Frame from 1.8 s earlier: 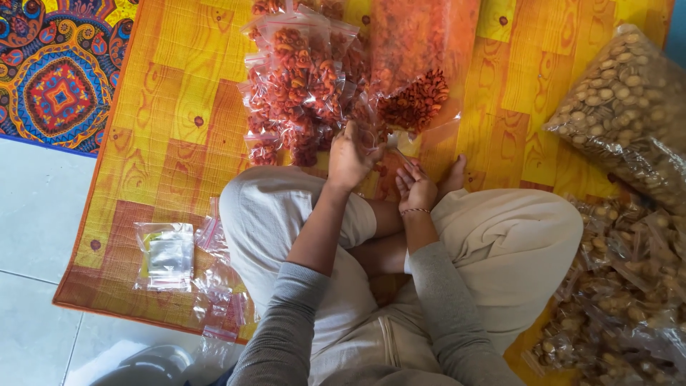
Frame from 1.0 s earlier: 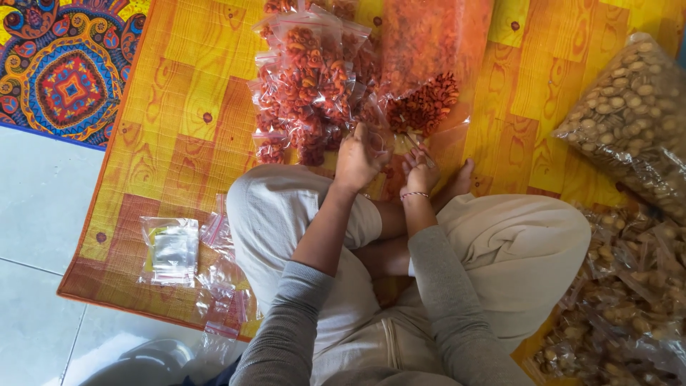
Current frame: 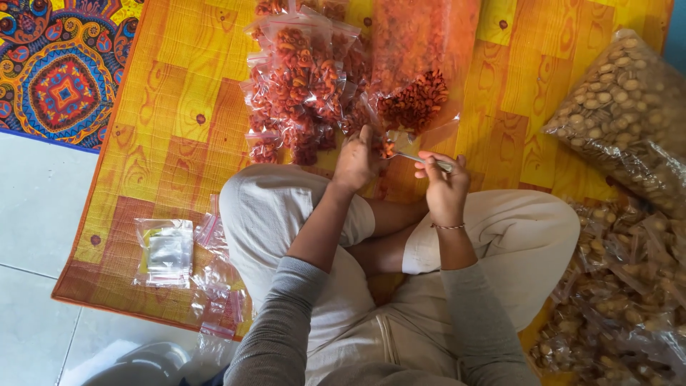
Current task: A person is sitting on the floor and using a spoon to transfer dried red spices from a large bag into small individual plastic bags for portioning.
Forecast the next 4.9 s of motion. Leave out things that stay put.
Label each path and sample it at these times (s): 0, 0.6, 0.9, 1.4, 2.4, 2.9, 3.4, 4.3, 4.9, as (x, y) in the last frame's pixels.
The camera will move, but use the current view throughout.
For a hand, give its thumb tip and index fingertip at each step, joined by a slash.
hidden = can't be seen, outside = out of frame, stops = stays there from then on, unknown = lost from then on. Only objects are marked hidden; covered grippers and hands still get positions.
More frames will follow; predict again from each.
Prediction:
metal spoon: (414, 159) (421, 148) (409, 143) (405, 142) (412, 157) (424, 142) (404, 137) (418, 138) (407, 160)
right hand: (430, 158)/(426, 153) (431, 149)/(432, 148) (419, 150)/(419, 147) (415, 150)/(412, 145) (429, 157)/(425, 152) (439, 152)/(434, 144) (413, 144)/(415, 141) (440, 148)/(439, 143) (425, 163)/(420, 157)

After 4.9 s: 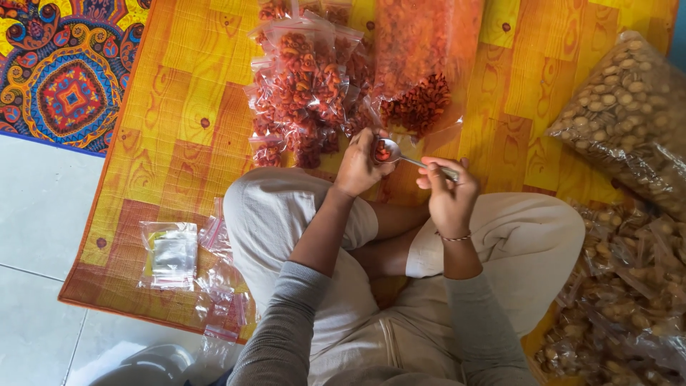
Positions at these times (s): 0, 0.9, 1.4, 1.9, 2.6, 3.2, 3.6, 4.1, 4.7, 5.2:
metal spoon: (414, 162) (418, 145) (407, 141) (425, 140) (415, 151) stops
small clear zip bag: (381, 151) (369, 140) (370, 138) (370, 140) (367, 134) (380, 146) (410, 142) (406, 145) (406, 150) (407, 154)
left hand: (394, 164)/(383, 138) (389, 151)/(371, 128) (392, 152)/(373, 129) (394, 153)/(373, 134) (393, 140)/(372, 123) (373, 121)/(384, 131) (412, 154)/(408, 130) (409, 155)/(404, 137) (417, 132)/(408, 149) (416, 135)/(422, 143)
right hand: (432, 165)/(427, 158) (428, 149)/(430, 146) (422, 150)/(418, 148) (445, 151)/(448, 147) (420, 157)/(426, 153) (382, 163)/(391, 129) (425, 142)/(427, 137) (424, 141)/(426, 136) (418, 143)/(414, 138) (416, 149)/(412, 142)

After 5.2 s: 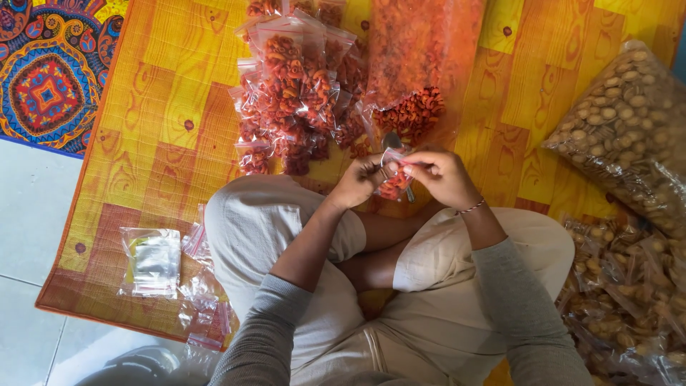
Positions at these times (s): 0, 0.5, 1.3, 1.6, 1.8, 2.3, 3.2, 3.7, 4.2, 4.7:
small clear zip bag: (393, 175) (392, 167) (385, 166) (389, 169) (395, 168) (393, 174) (397, 183) (265, 155) (262, 151) (255, 157)
small clear zip bag: hidden hidden hidden hidden hidden hidden hidden (340, 196) (339, 189) (384, 169)
left hand: (403, 157)/(408, 165) (397, 153)/(400, 153) (397, 164)/(399, 162) (398, 163)/(399, 163) (397, 164)/(397, 163) (396, 170)/(399, 170) (390, 164)/(389, 162) (257, 142)/(261, 139) (255, 137)/(245, 134) (391, 175)/(381, 158)
right hand: (404, 168)/(399, 160) (410, 155)/(410, 148) (398, 160)/(400, 159) (403, 158)/(404, 163) (406, 157)/(409, 163) (400, 170)/(401, 168) (402, 164)/(401, 161) (361, 186)/(360, 182) (341, 190)/(341, 186) (398, 174)/(397, 168)

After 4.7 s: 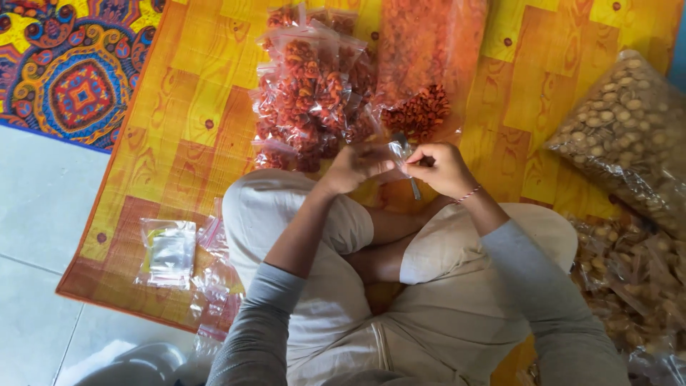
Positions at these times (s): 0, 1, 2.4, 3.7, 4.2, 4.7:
metal spoon: (408, 168) (408, 168) (402, 153) (405, 166) (431, 150) (411, 151)
small clear zip bag: (394, 161) (393, 161) (376, 153) (379, 155) (376, 148) (376, 148)
left hand: (401, 165)/(391, 152) (400, 177)/(395, 156) (394, 173)/(378, 154) (387, 164)/(375, 144) (395, 157)/(375, 135) (393, 158)/(373, 138)
right hand: (407, 168)/(406, 162) (413, 151)/(413, 150) (416, 150)/(417, 147) (419, 173)/(415, 169) (450, 163)/(445, 156) (423, 157)/(423, 154)

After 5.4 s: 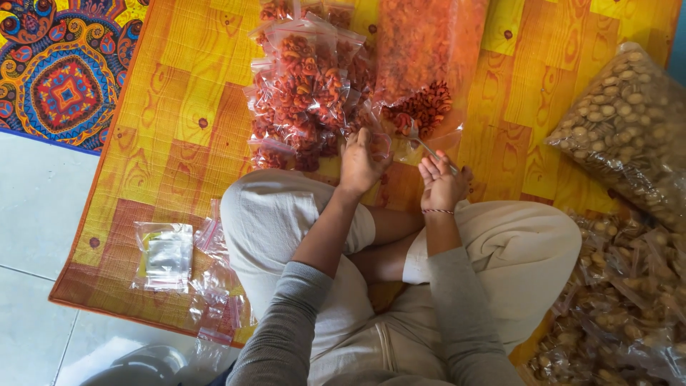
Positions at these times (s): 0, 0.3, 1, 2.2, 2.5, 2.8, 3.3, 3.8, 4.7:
metal spoon: (429, 150) (432, 152) (399, 171) (415, 158) (412, 147) (403, 139) (424, 152) (421, 168) (417, 152)
right hand: (447, 157)/(462, 159) (459, 162)/(450, 156) (407, 185)/(402, 172) (434, 173)/(428, 168) (423, 157)/(419, 154) (416, 146)/(409, 142) (447, 164)/(455, 158) (441, 168)/(436, 164) (432, 155)/(434, 154)

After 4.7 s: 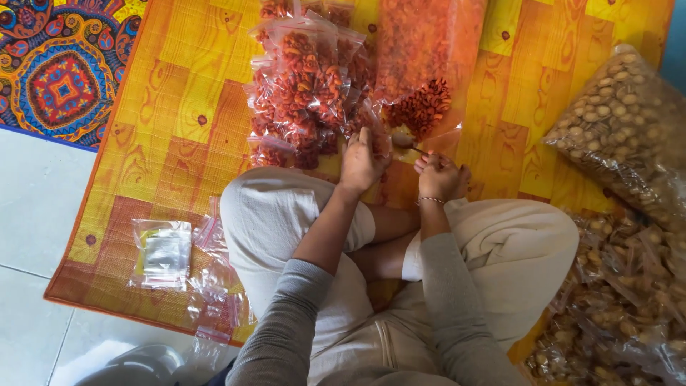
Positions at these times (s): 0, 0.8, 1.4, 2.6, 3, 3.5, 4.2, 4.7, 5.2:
metal spoon: (418, 150) (408, 136) (435, 155) (409, 146) stops
small clear zip bag: (379, 145) (380, 145) (381, 148) (379, 142) (391, 152) (408, 156) (407, 162) stops
left hand: (389, 159)/(372, 141) (391, 160)/(373, 142) (395, 160)/(375, 142) (402, 154)/(379, 139) (406, 170)/(391, 138) (416, 176)/(412, 162) (420, 172)/(421, 159) (416, 154)/(420, 144) (407, 152)/(416, 144)
right hand: (433, 153)/(434, 153) (427, 147)/(421, 142) (459, 159)/(452, 156) (416, 160)/(418, 156) (403, 157)/(401, 156) (427, 155)/(425, 142) (422, 160)/(412, 147) (421, 158)/(420, 153) (416, 159)/(422, 159)

